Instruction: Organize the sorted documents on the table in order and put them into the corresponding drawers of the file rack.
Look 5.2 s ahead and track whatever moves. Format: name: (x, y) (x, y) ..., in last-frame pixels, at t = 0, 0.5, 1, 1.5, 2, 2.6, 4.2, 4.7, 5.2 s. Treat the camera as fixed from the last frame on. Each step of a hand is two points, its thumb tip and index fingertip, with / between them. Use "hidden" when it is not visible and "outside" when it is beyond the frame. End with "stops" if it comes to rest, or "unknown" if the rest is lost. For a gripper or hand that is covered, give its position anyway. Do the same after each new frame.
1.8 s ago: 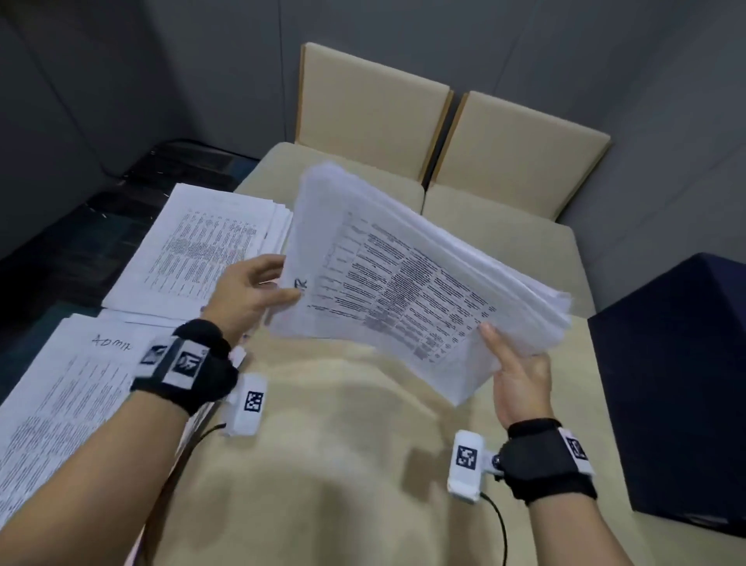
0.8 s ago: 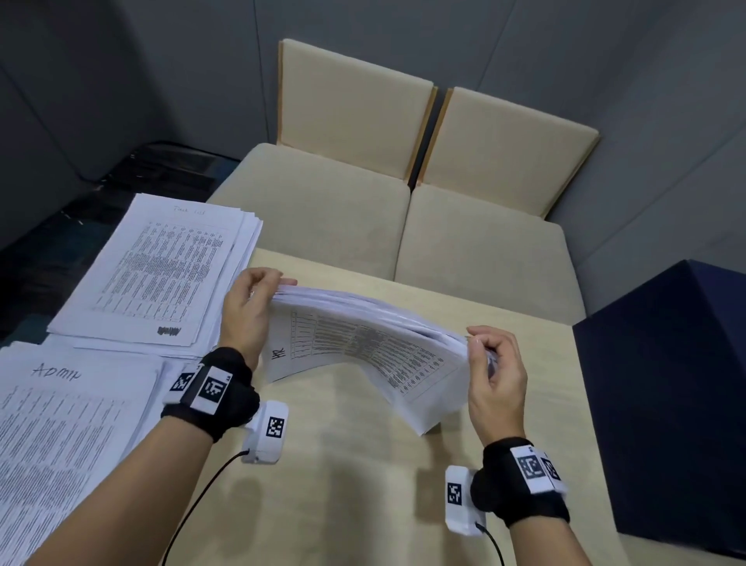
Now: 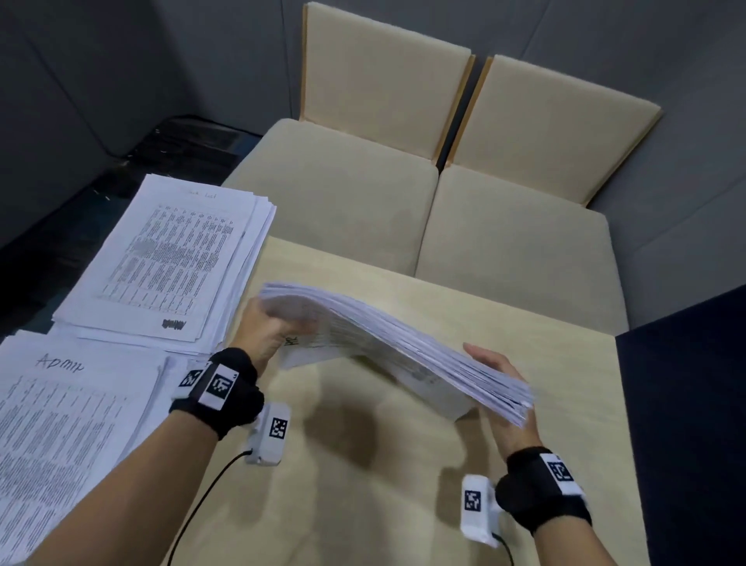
paper stack marked HR: (390, 348) (402, 300) (411, 322) (421, 476) outside outside outside hidden hidden
left hand: (318, 331)/(314, 294) (341, 301)/(330, 275) (331, 293)/(332, 284) (345, 439)/(343, 408) (489, 529)/(476, 523) outside outside unknown
right hand: (456, 393)/(472, 355) (457, 345)/(476, 325) (475, 363)/(472, 358) (517, 502)/(506, 490) outside outside outside unknown

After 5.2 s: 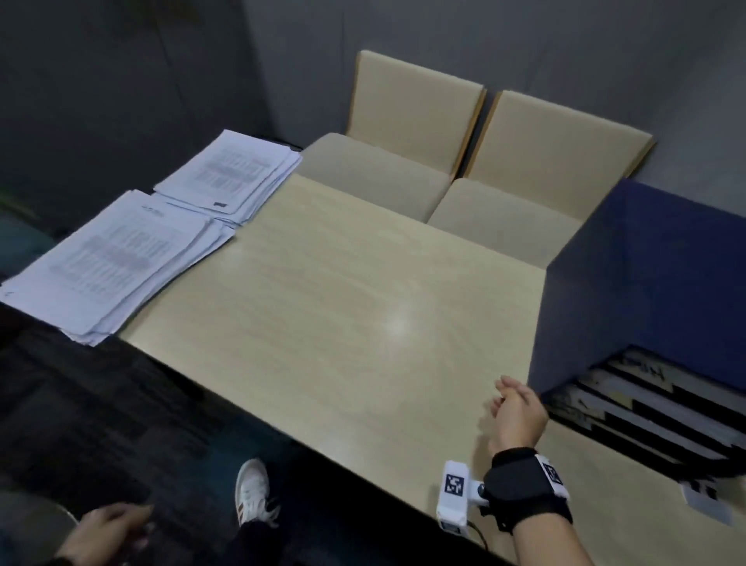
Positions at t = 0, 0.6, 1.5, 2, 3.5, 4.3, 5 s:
paper stack marked Admin: (114, 259) (95, 243) (137, 262) (284, 207) (337, 156) (347, 180) (349, 180)

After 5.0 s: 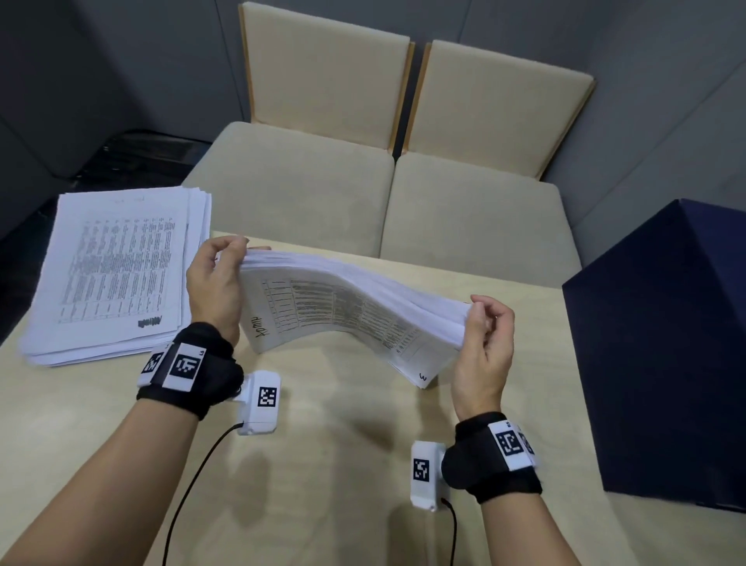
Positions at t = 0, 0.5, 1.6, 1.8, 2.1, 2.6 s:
paper stack marked Admin: (350, 309) (351, 297) (373, 315) (381, 298) (383, 316) (388, 292)
left hand: (242, 236)/(245, 245) (257, 234)/(254, 261) (319, 283)/(304, 263) (311, 266)/(300, 249) (325, 307)/(303, 280) (327, 291)/(326, 285)
right hand: (481, 307)/(474, 300) (432, 325)/(438, 311) (451, 340)/(460, 323) (468, 313)/(476, 301) (443, 344)/(460, 334) (442, 339)/(447, 339)

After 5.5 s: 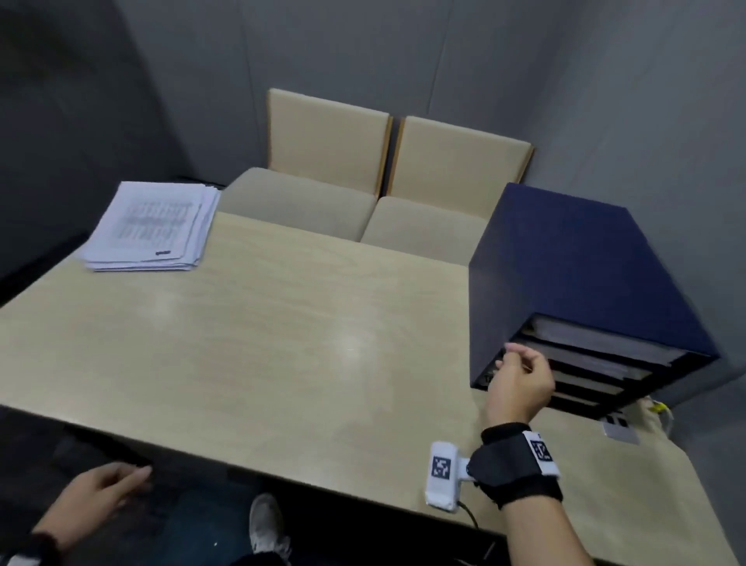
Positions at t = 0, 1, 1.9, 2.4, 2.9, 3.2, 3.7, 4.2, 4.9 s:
paper stack marked Task List: (154, 224) (150, 222) (176, 243) (205, 167) (221, 226) (212, 192) (237, 240) (232, 274) (269, 289)
left hand: (149, 474)/(144, 489) (104, 222)/(84, 217) (146, 237)/(126, 243) (135, 163)/(138, 155) (160, 209)/(150, 191) (150, 189)/(167, 186) (158, 231)/(165, 219) (178, 268)/(174, 257) (190, 240)/(212, 255)
right hand: (513, 359)/(508, 346) (195, 241)/(209, 241) (189, 232)/(190, 223) (196, 170)/(212, 167) (215, 234)/(243, 223) (232, 226)/(246, 221) (252, 255)/(264, 242) (272, 309)/(276, 298) (283, 282)/(291, 280)

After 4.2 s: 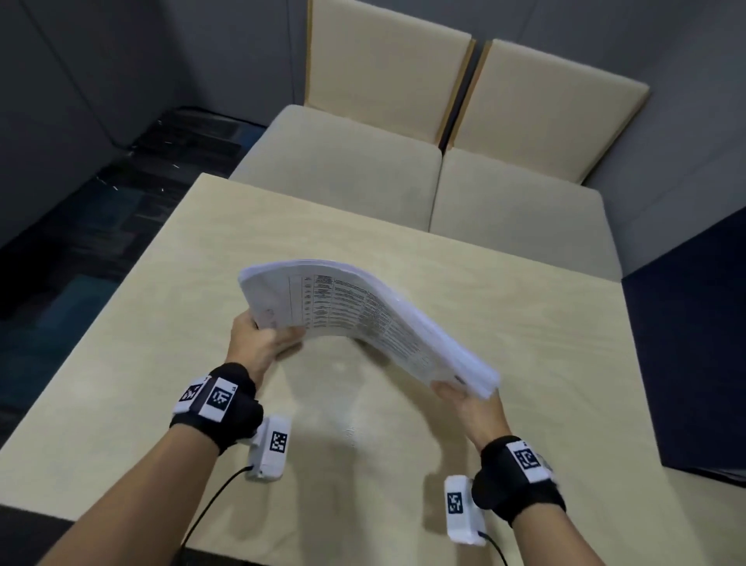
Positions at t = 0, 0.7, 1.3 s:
paper stack marked Task List: (364, 317) (445, 374) (664, 535)
left hand: (312, 330)/(300, 307) (345, 304)/(363, 314) (574, 448)/(563, 441)
right hand: (438, 382)/(441, 366) (547, 421)/(531, 395) outside

